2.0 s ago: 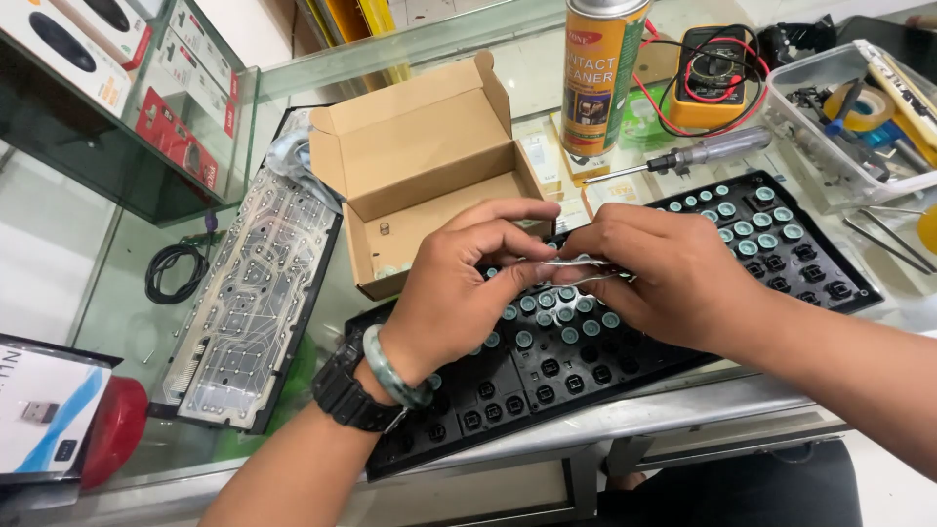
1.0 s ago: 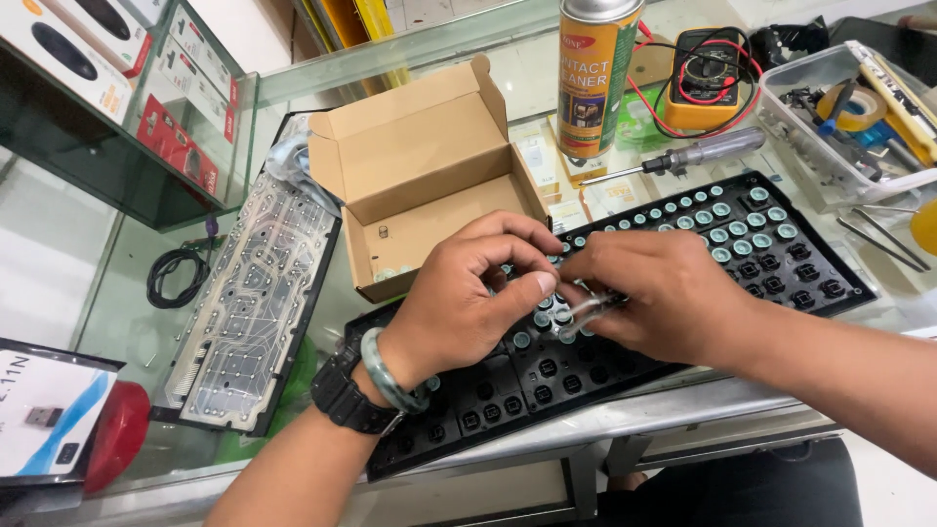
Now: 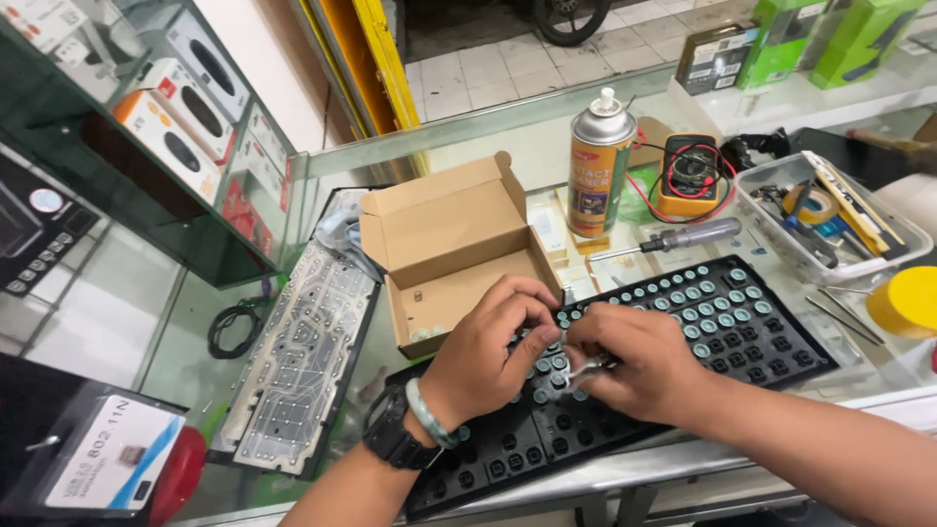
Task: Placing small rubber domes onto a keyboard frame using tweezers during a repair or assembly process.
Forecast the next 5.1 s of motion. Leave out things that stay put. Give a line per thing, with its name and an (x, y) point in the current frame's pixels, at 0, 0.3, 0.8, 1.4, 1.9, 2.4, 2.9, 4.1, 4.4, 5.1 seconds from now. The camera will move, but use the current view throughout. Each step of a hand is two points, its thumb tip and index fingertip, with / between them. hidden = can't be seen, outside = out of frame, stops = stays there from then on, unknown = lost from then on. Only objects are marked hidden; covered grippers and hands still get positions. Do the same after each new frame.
metal tweezers: (589, 367) (600, 372) (584, 378) (589, 317) (584, 308) (580, 317) (579, 324) (595, 324) (576, 320) (570, 315)
small teal rubber dome: hidden hidden (557, 365) (562, 332) (558, 330) (555, 327) (552, 336) (551, 318) (538, 304) (538, 306)
left hand: (555, 325)/(550, 325) (562, 345)/(562, 343) (554, 355)/(547, 361) (534, 303)/(538, 320) (536, 305)/(533, 304) (545, 323)/(552, 321) (537, 323)/(549, 333) (539, 315)/(543, 315) (525, 303)/(534, 305) (524, 303)/(535, 304)
right hand: (564, 349)/(566, 348) (571, 359)/(568, 362) (562, 365)/(562, 369) (570, 336)/(575, 351) (566, 325)/(571, 337) (567, 326)/(572, 344) (565, 335)/(567, 350) (567, 328)/(570, 323) (575, 324)/(572, 312) (569, 317)/(565, 314)

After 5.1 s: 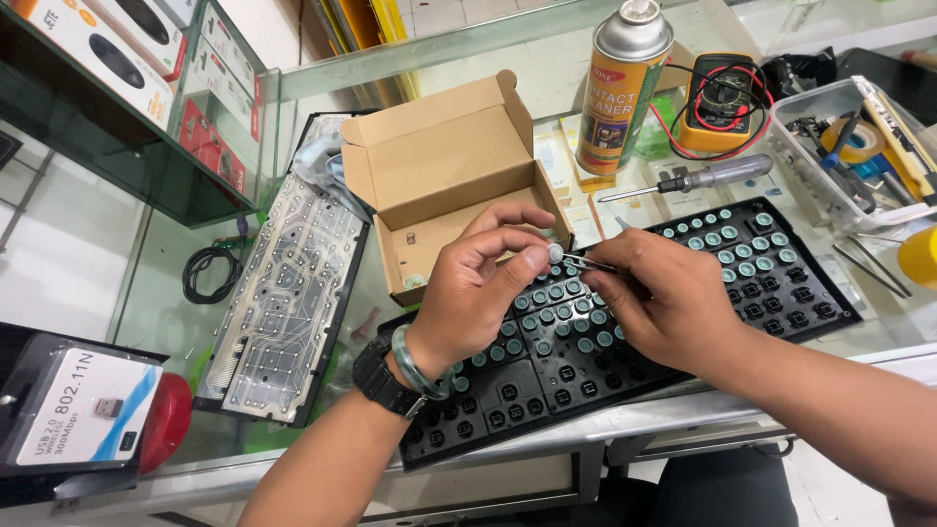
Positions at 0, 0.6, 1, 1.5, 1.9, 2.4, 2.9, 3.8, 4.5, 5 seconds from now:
metal tweezers: (591, 263) (587, 268) (586, 264) (587, 267) (600, 247) (808, 274) (779, 303) (780, 304) (567, 229) (504, 236)
small teal rubber dome: (555, 253) (556, 262) (558, 257) (559, 262) (571, 241) (775, 265) (749, 297) (740, 295) stops
left hand: (542, 251)/(553, 251) (539, 256)/(560, 259) (551, 262)/(559, 244) (556, 266)/(562, 244) (535, 232)/(528, 220) (491, 241)/(464, 254) (475, 239)/(462, 240) (481, 241)/(468, 238) (379, 167)/(382, 216) (368, 164)/(296, 108)
right hand: (590, 266)/(585, 262) (592, 267)/(584, 269) (594, 268)/(586, 268) (596, 269)/(586, 271) (606, 253)/(601, 249) (789, 284)/(794, 280) (785, 318)/(783, 306) (781, 320)/(780, 306) (577, 234)/(562, 223) (526, 234)/(535, 227)

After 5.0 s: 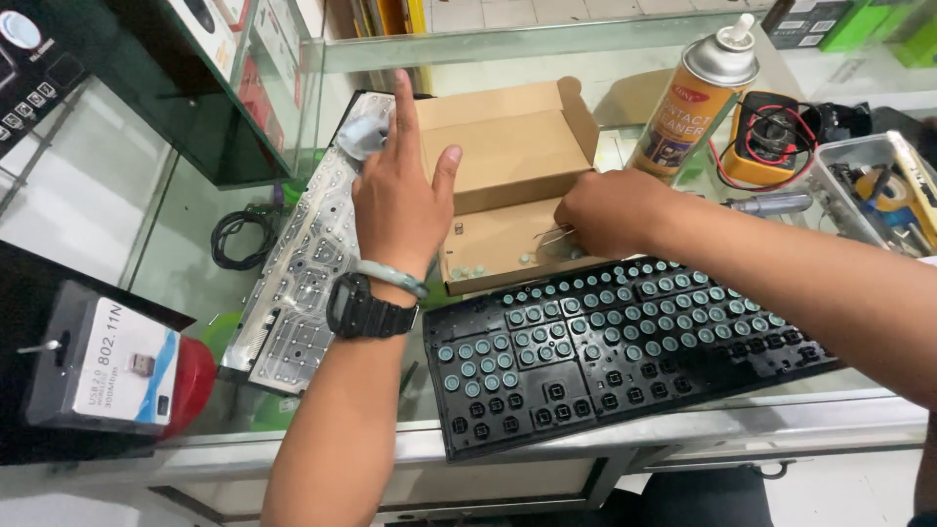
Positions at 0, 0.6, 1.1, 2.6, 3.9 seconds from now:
metal tweezers: (555, 236) (581, 224) (650, 278) (675, 230) (665, 264)
small teal rubber dome: hidden (557, 219) (616, 235) (618, 252) (627, 286)
left hand: (453, 144)/(395, 77) (578, 207)/(572, 193) (618, 241)/(609, 210) (616, 249)/(618, 211) (631, 290)/(621, 238)
right hand: (578, 236)/(586, 231) (600, 213)/(588, 216) (642, 249)/(622, 251) (637, 252)/(630, 244) (632, 276)/(628, 282)

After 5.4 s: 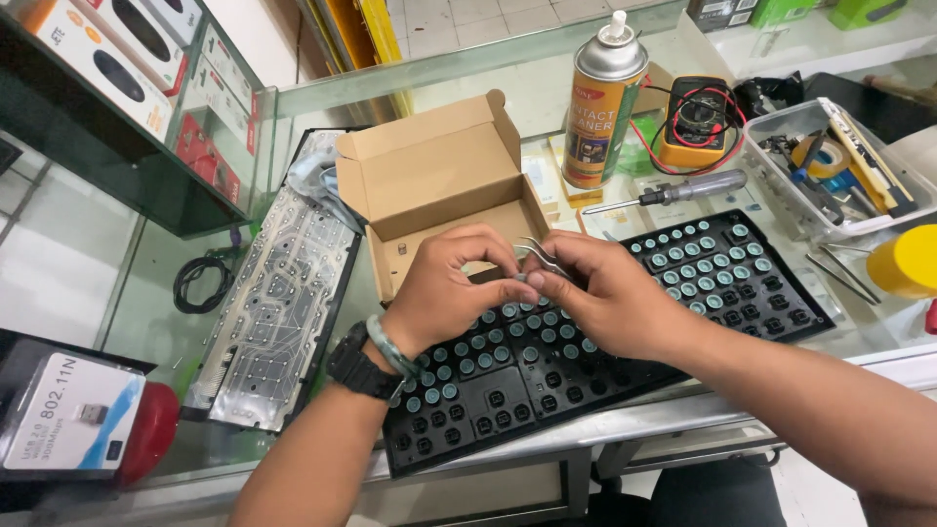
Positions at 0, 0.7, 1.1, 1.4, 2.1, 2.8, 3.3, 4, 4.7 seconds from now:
metal tweezers: (545, 259) (543, 262) (557, 279) (551, 287) (554, 291) (569, 279) (559, 268) (566, 257) (563, 274)
small teal rubber dome: (520, 278) (524, 283) (527, 277) (528, 283) (526, 279) (540, 272) (534, 269) (537, 266) (539, 275)
left hand: (539, 289)/(515, 279) (521, 280)/(526, 283) (524, 274)/(522, 277) (529, 276)/(532, 284) (525, 267)/(516, 270) (530, 276)/(525, 269) (477, 234)/(474, 185) (536, 274)/(544, 260) (536, 278)/(528, 267)
right hand: (529, 270)/(529, 287) (535, 275)/(542, 288) (538, 277)/(536, 285) (537, 289)/(539, 289) (535, 282)/(537, 278) (545, 267)/(542, 272) (545, 268)/(547, 271) stops

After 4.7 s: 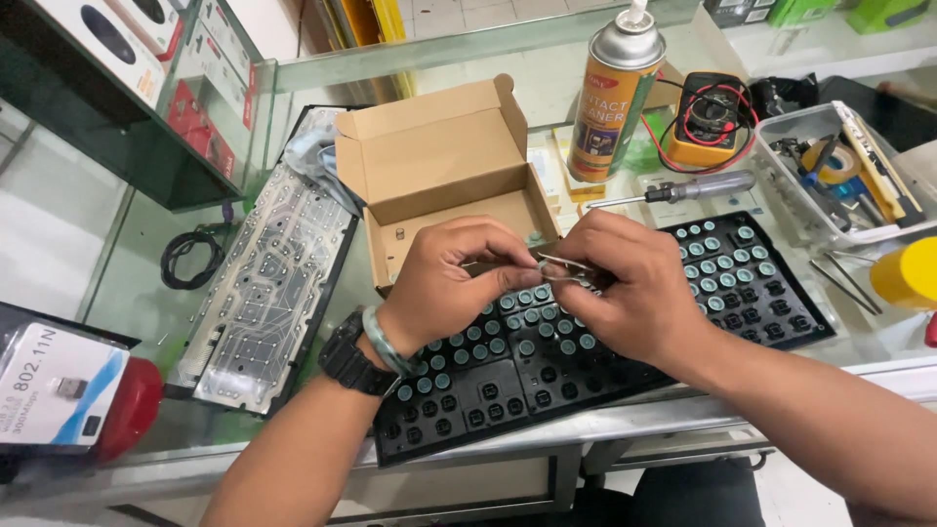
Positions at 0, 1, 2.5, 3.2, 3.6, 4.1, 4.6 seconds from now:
metal tweezers: (568, 269) (576, 249) (551, 242) stops
small teal rubber dome: (543, 269) (546, 258) (520, 227) stops
left hand: (540, 271)/(533, 260) (542, 263)/(549, 236) (516, 233)/(521, 211) stops
right hand: (549, 264)/(554, 269) (559, 252)/(558, 262) (554, 250)/(544, 241) (555, 250)/(542, 242) (557, 252)/(544, 246) (558, 252)/(543, 248) (560, 245)/(546, 251)

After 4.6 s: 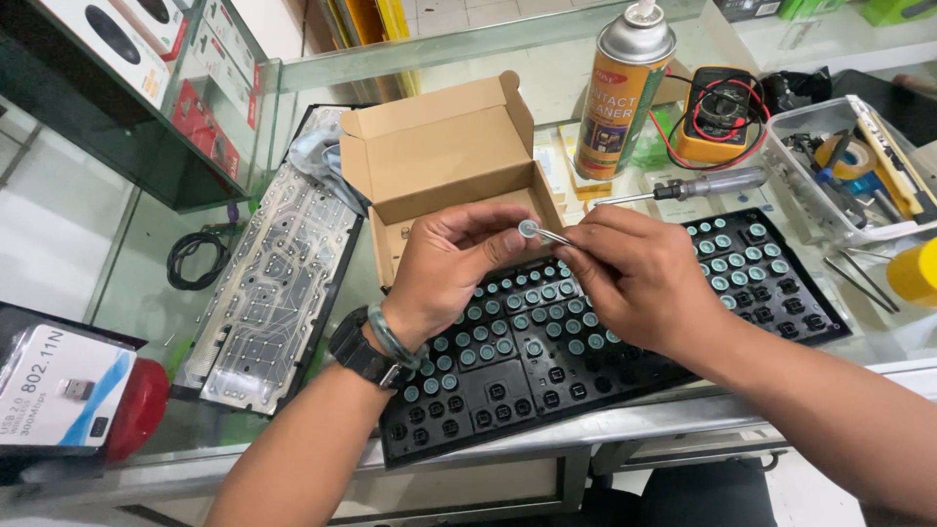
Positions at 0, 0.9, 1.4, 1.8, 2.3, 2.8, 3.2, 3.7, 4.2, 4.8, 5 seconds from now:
metal tweezers: (558, 239) (797, 307) (784, 318) (780, 319) (856, 263) (758, 145) (750, 173) (751, 177) (682, 173) (582, 249) (589, 241)
small teal rubber dome: (529, 228) (767, 294) (752, 308) (750, 309) (743, 305) (743, 305) (743, 305) (743, 305) (743, 305) hidden hidden
left hand: (526, 234)/(526, 209) (457, 226)/(465, 210) (451, 233)/(457, 216) (453, 236)/(460, 217) (448, 213)/(448, 193) (493, 248)/(483, 256) (510, 261)/(491, 271) (515, 259)/(490, 269) (477, 228)/(458, 239) (541, 257)/(518, 245) (542, 251)/(527, 230)
right hand: (567, 242)/(553, 248) (803, 322)/(804, 327) (786, 331)/(795, 340) (782, 331)/(797, 342) (838, 270)/(846, 264) (737, 152)/(740, 131) (736, 190)/(728, 170) (735, 193)/(730, 174) (686, 183)/(679, 152) (554, 268)/(554, 267) (557, 275)/(558, 266)

